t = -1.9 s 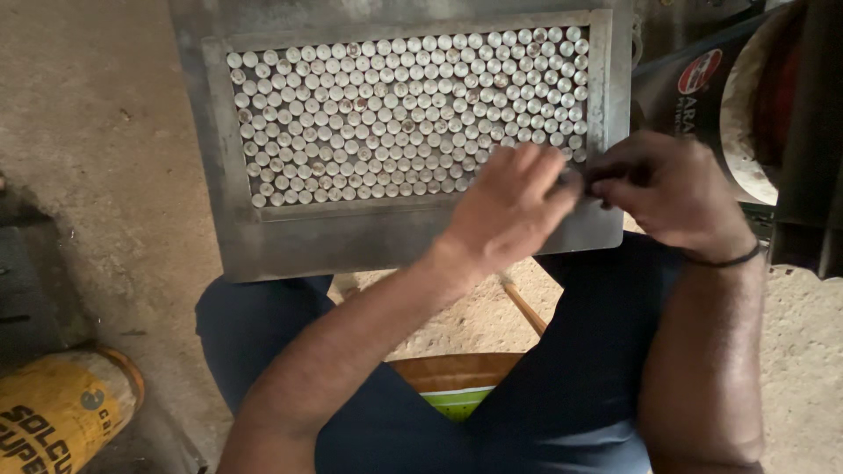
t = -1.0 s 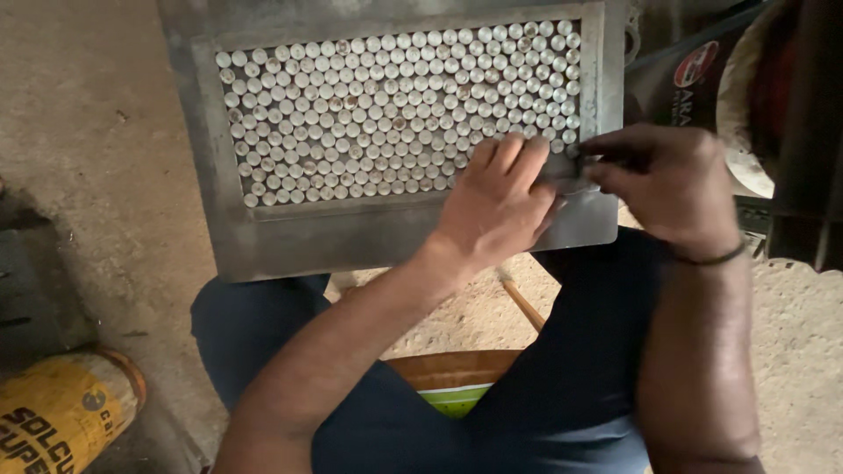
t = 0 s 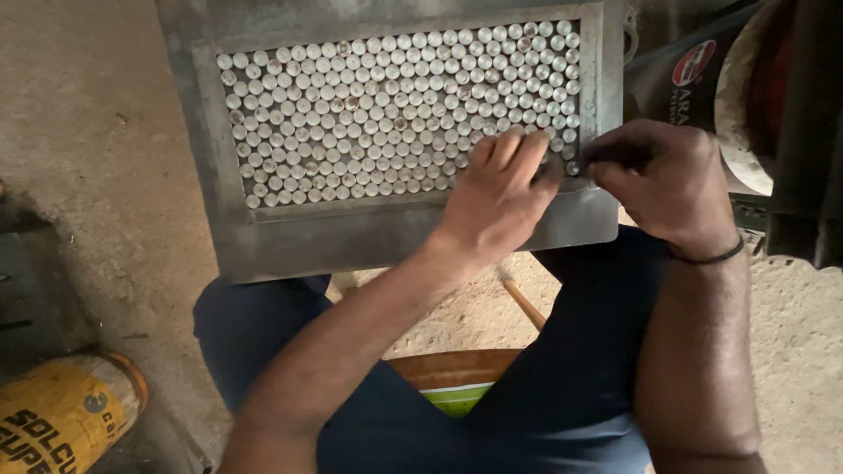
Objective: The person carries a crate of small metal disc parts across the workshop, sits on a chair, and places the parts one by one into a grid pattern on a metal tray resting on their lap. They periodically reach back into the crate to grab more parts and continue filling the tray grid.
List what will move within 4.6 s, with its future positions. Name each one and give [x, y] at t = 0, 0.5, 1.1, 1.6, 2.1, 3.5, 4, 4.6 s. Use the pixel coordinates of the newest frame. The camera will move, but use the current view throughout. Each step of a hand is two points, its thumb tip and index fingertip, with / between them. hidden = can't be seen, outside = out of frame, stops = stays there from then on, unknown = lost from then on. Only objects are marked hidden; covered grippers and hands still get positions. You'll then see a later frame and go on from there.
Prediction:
gray metal tray: [398, 121] [398, 121] [398, 121] [398, 121] [398, 121] [421, 117] [441, 130] [453, 136]
rectangular metal frame: [400, 115] [400, 115] [400, 115] [400, 115] [400, 115] [420, 114] [440, 115] [451, 121]
left hand: [541, 188]/[546, 171] [548, 180]/[550, 175] outside outside outside [238, 120]/[255, 113] [220, 122]/[243, 121] [229, 122]/[250, 115]
right hand: [592, 168]/[593, 143] [582, 168]/[591, 151] [587, 149]/[605, 137] [590, 120]/[602, 113] [617, 91]/[630, 84] [604, 67]/[587, 76] [649, 66]/[632, 75] [663, 73]/[646, 77]

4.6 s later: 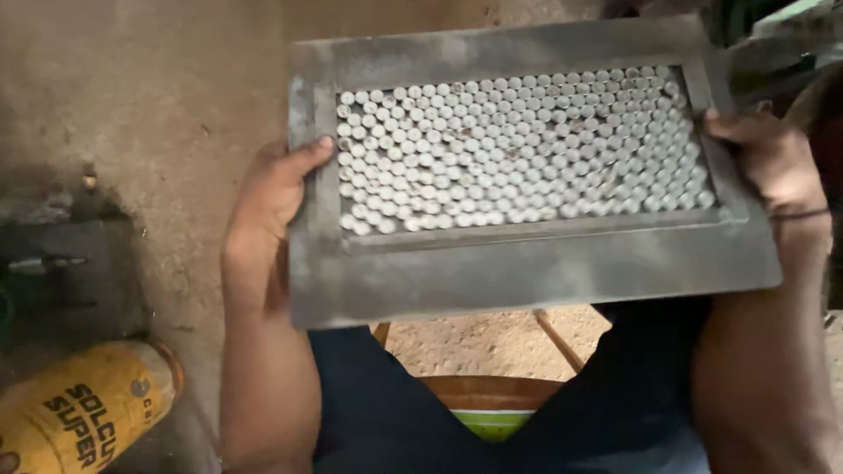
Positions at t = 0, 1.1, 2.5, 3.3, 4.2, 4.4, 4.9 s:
gray metal tray: [520, 165] [515, 164] [499, 164] [504, 168] [483, 171] [502, 164] [503, 169]
rectangular metal frame: [519, 151] [512, 151] [497, 150] [507, 159] [483, 159] [500, 152] [502, 156]
left hand: [321, 138]/[336, 134] [313, 136]/[328, 134] [310, 144]/[324, 143] [312, 149]/[325, 141] [307, 146]/[322, 149] [316, 144]/[332, 146] [319, 140]/[335, 148]
right hand: [721, 123]/[703, 126] [719, 120]/[707, 130] [694, 125]/[674, 135] [698, 116]/[683, 137] [677, 129]/[664, 138] [691, 132]/[680, 143] [699, 132]/[682, 139]

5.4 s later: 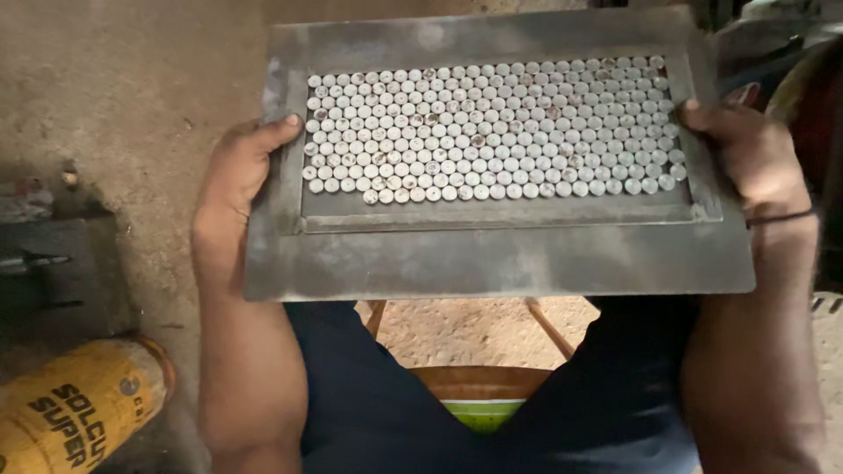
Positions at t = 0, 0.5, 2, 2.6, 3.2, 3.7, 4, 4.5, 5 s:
gray metal tray: [494, 147] [538, 152] [553, 122] [555, 119] [548, 131] [603, 111] stops
rectangular metal frame: [493, 136] [535, 139] [556, 114] [561, 111] [572, 118] [605, 105] stops
left hand: [295, 125]/[310, 127] [326, 129]/[339, 126] [355, 117]/[361, 110] [340, 102]/[343, 109] [313, 94]/[316, 102] [331, 67]/[339, 88] [333, 58]/[333, 78] [448, 193]/[433, 175] [456, 186]/[438, 172]
right hand: [704, 106]/[686, 115] [732, 104]/[712, 112] [759, 86]/[739, 75] [761, 55]/outside outside unknown

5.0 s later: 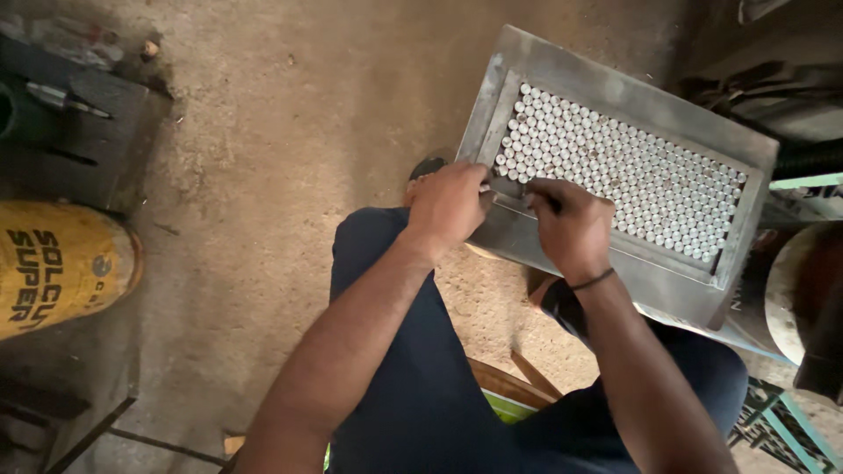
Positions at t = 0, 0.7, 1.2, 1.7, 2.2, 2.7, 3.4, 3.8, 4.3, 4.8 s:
left hand: [493, 197]/[484, 183] [489, 195]/[481, 185] [489, 179]/[479, 180] [492, 204]/[485, 196] [485, 190]/[475, 185] [480, 201]/[463, 161] [457, 207]/[441, 166] [457, 212]/[437, 166] [453, 211]/[430, 147] [461, 195]/[438, 138]
right hand: [533, 197]/[532, 184] [513, 203]/[519, 196] [498, 191]/[508, 190] [507, 196]/[516, 189] [511, 202]/[521, 197] [669, 226]/[664, 227] [693, 274]/[697, 267] [670, 272]/[687, 263] [660, 276]/[698, 264] [655, 271]/[693, 247]

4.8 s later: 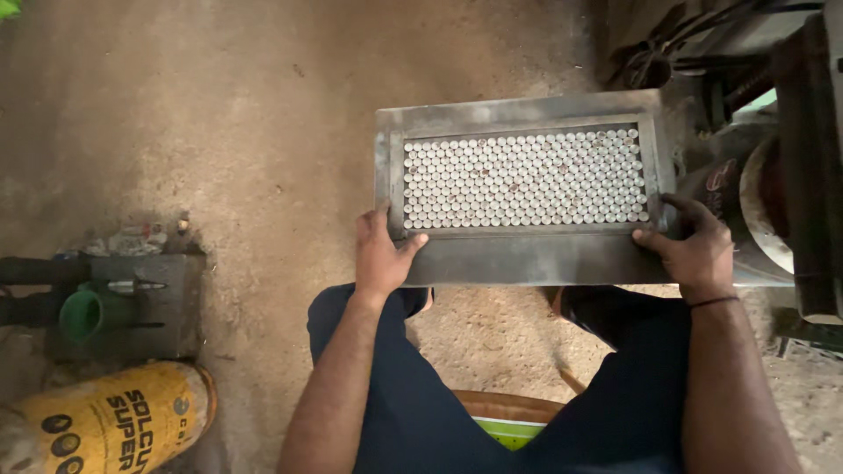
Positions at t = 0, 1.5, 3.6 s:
left hand: [424, 238]/[385, 201] [426, 228]/[391, 194] [355, 210]/[354, 206]
right hand: [637, 235]/[666, 198] [646, 207]/[672, 200] outside

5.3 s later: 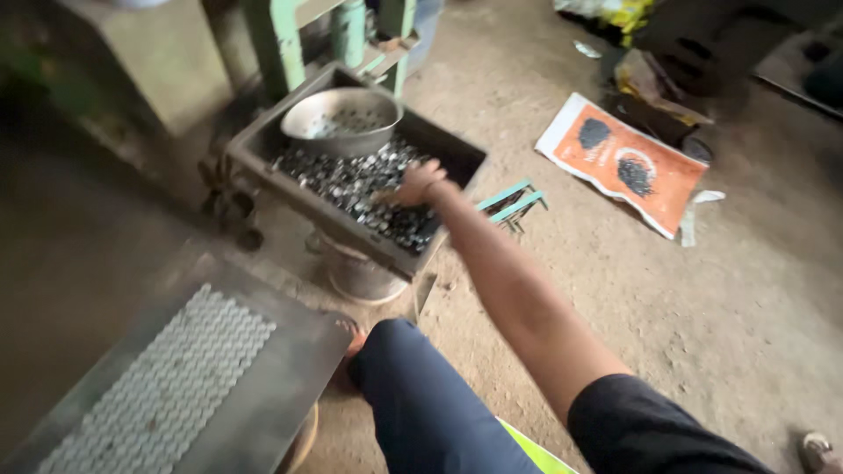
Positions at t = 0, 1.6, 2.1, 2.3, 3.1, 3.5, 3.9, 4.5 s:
handful of small metal discs: hidden [377, 186] [258, 359] [252, 389] [227, 440] stops
right hand: [371, 201]/[416, 163] [347, 174]/[349, 171] [255, 399]/[248, 382] [260, 423]/[251, 401] [252, 430]/[231, 417] [300, 383]/[289, 361] [298, 395]/[290, 384] [266, 415]/[266, 407]

